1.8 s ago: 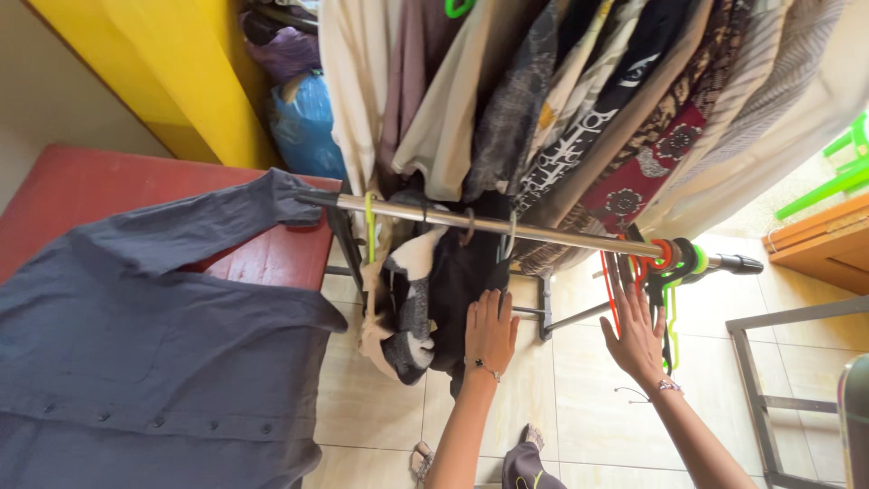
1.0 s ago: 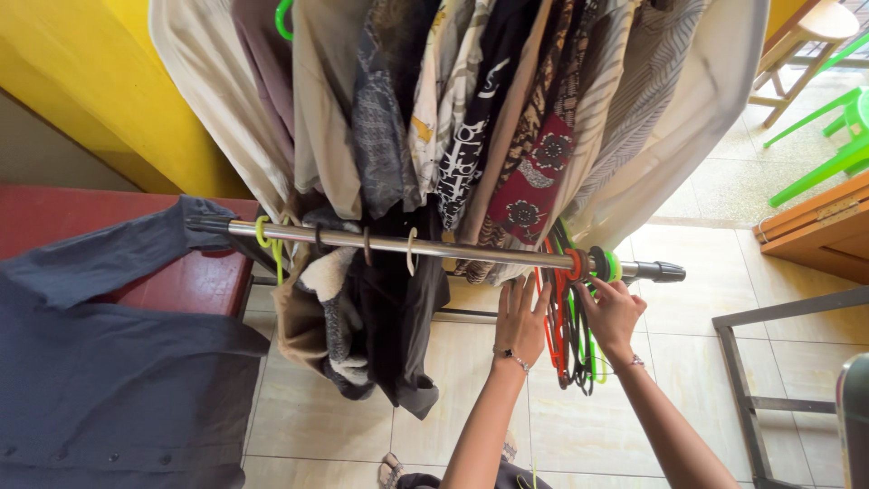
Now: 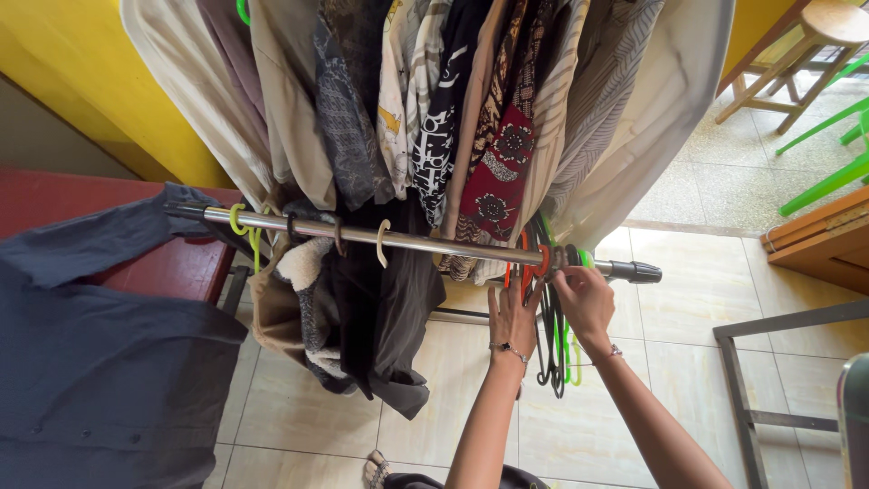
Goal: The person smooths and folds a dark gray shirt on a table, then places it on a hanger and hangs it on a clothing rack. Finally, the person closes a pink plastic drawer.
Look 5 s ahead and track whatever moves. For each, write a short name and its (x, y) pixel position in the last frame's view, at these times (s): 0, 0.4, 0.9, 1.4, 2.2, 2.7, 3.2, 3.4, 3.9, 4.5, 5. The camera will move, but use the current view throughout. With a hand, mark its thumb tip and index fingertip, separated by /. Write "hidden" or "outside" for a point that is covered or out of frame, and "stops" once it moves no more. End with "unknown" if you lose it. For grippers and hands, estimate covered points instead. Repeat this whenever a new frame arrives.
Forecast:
brown plastic hanger: (557, 319) (589, 338) (676, 329) (654, 336) (293, 449) outside outside outside outside outside outside
left hand: (521, 320)/(540, 276) (519, 326)/(535, 281) (523, 325)/(526, 283) (536, 333)/(531, 286) (321, 417)/(309, 374) outside/(173, 468) outside outside outside outside outside
right hand: (559, 271)/(565, 272) (594, 262)/(597, 257) (692, 241)/(692, 232) (684, 246)/(675, 240) (416, 352)/(419, 312) (310, 432)/(281, 369) (219, 477)/(172, 424) (199, 477)/(151, 427) (143, 452)/(84, 418) (62, 410)/(12, 398) (72, 407)/(51, 392)

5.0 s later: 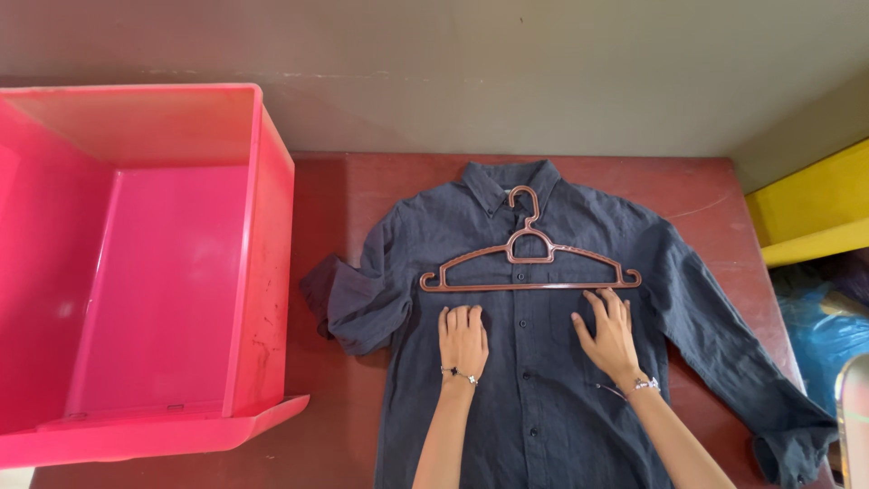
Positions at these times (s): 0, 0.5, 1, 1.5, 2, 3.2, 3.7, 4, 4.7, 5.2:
dark gray button-up shirt: (530, 333) (527, 336) (527, 357) (525, 345) (525, 345) (533, 316) (530, 323) stops
brown plastic hanger: (530, 262) (530, 262) (530, 262) (522, 279) (572, 215) (526, 220) (481, 224) (480, 229) (468, 225) (491, 228)
left hand: (482, 324)/(479, 304) (499, 339)/(485, 303) (497, 375)/(483, 338) (486, 358)/(478, 338) (480, 284)/(485, 267) (504, 231)/(505, 212) (537, 273)/(526, 213) (528, 279)/(525, 235) (523, 267)/(516, 219) (535, 250)/(539, 228)
right hand: (577, 318)/(589, 294) (578, 331)/(590, 296) (576, 368)/(591, 332) (587, 303)/(594, 283) (635, 248)/(640, 240) (579, 231)/(580, 227) (539, 224)/(530, 214) (541, 223)/(546, 223) (592, 240)/(586, 222) (544, 231)/(545, 215)

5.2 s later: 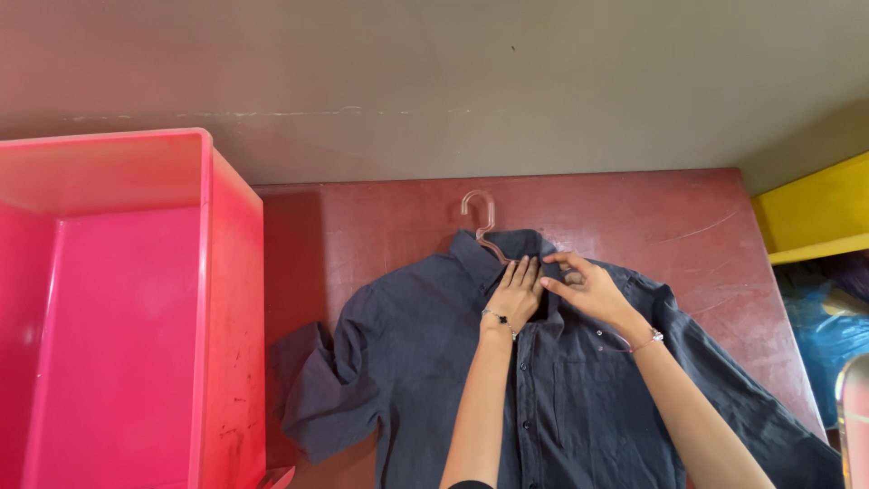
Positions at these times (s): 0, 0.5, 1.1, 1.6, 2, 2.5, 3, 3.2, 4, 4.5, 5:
brown plastic hanger: (486, 276) (488, 274) (504, 266) (508, 266) stops
left hand: (535, 292)/(539, 267) (470, 277)/(466, 251) (446, 280)/(438, 254) (467, 294)/(440, 258) (516, 321)/(515, 310) (518, 309)/(518, 304) (527, 313)/(521, 308) (521, 306)/(519, 302) (519, 306)/(517, 305) stops
right hand: (546, 283)/(548, 262) (522, 271)/(530, 265) (536, 252)/(535, 241) (550, 269)/(536, 255) (547, 320)/(526, 302) (537, 313)/(531, 304) (532, 312)/(530, 300) (529, 315)/(532, 296) (526, 320)/(528, 308) (528, 316)/(526, 305) (536, 316)/(530, 313)

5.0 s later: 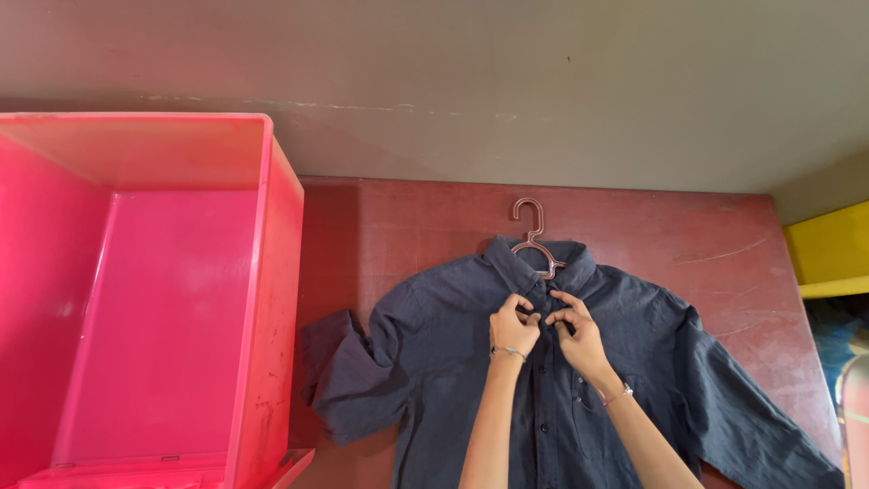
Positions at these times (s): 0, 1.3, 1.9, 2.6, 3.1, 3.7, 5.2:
left hand: (536, 317)/(529, 310) (532, 327)/(531, 321) (532, 321)/(527, 321) (531, 318)/(526, 319) (525, 316)/(507, 283) (523, 283)/(530, 274) (530, 281)/(531, 275)
right hand: (553, 325)/(546, 321) (545, 322)/(546, 317) (544, 323)/(545, 317) (541, 326)/(543, 314) (565, 309)/(577, 277) (556, 287)/(552, 274) (543, 291)/(541, 280)

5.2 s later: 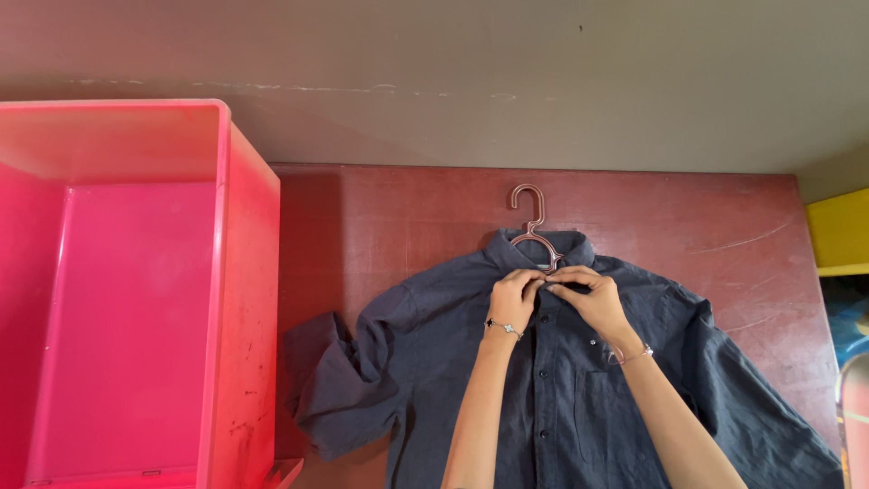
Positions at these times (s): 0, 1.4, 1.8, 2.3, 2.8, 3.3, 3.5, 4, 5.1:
left hand: (539, 279)/(540, 273) (535, 279)/(518, 266) (534, 278)/(515, 266) (537, 278)/(520, 267) stops

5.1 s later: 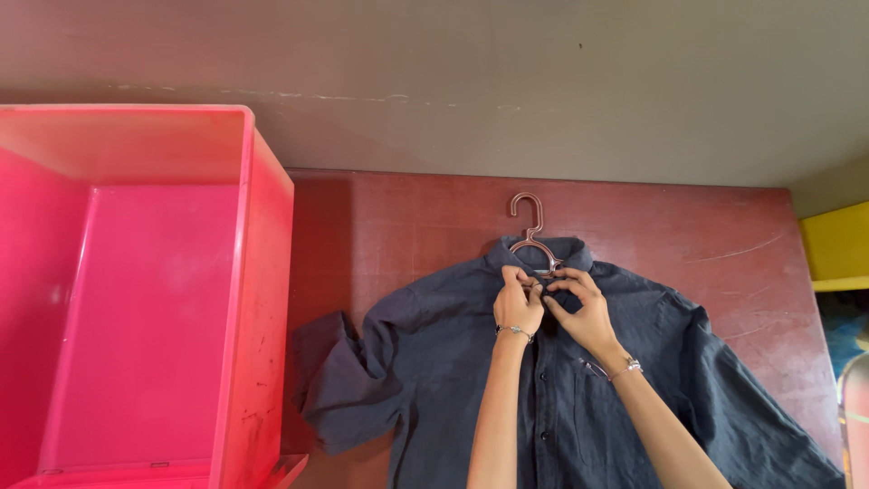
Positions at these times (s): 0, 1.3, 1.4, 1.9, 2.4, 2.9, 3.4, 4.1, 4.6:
dark gray button-up shirt: (543, 375) (545, 380) (547, 381) (539, 436) outside outside outside outside outside
brown plastic hanger: (532, 272) (536, 279) (539, 283) (569, 317) (559, 374) (568, 426) outside outside outside
left hand: (537, 286)/(521, 278) (499, 291)/(468, 264) (494, 294)/(476, 278) (489, 331)/(488, 312) (462, 393)/(468, 373) (456, 415)/(474, 390) (469, 480)/(478, 465) outside outside
right hand: (545, 301)/(549, 288) (571, 305)/(589, 267) (569, 311)/(586, 272) (593, 316)/(599, 302) (636, 381)/(642, 350) (647, 464)/(652, 438) outside outside outside

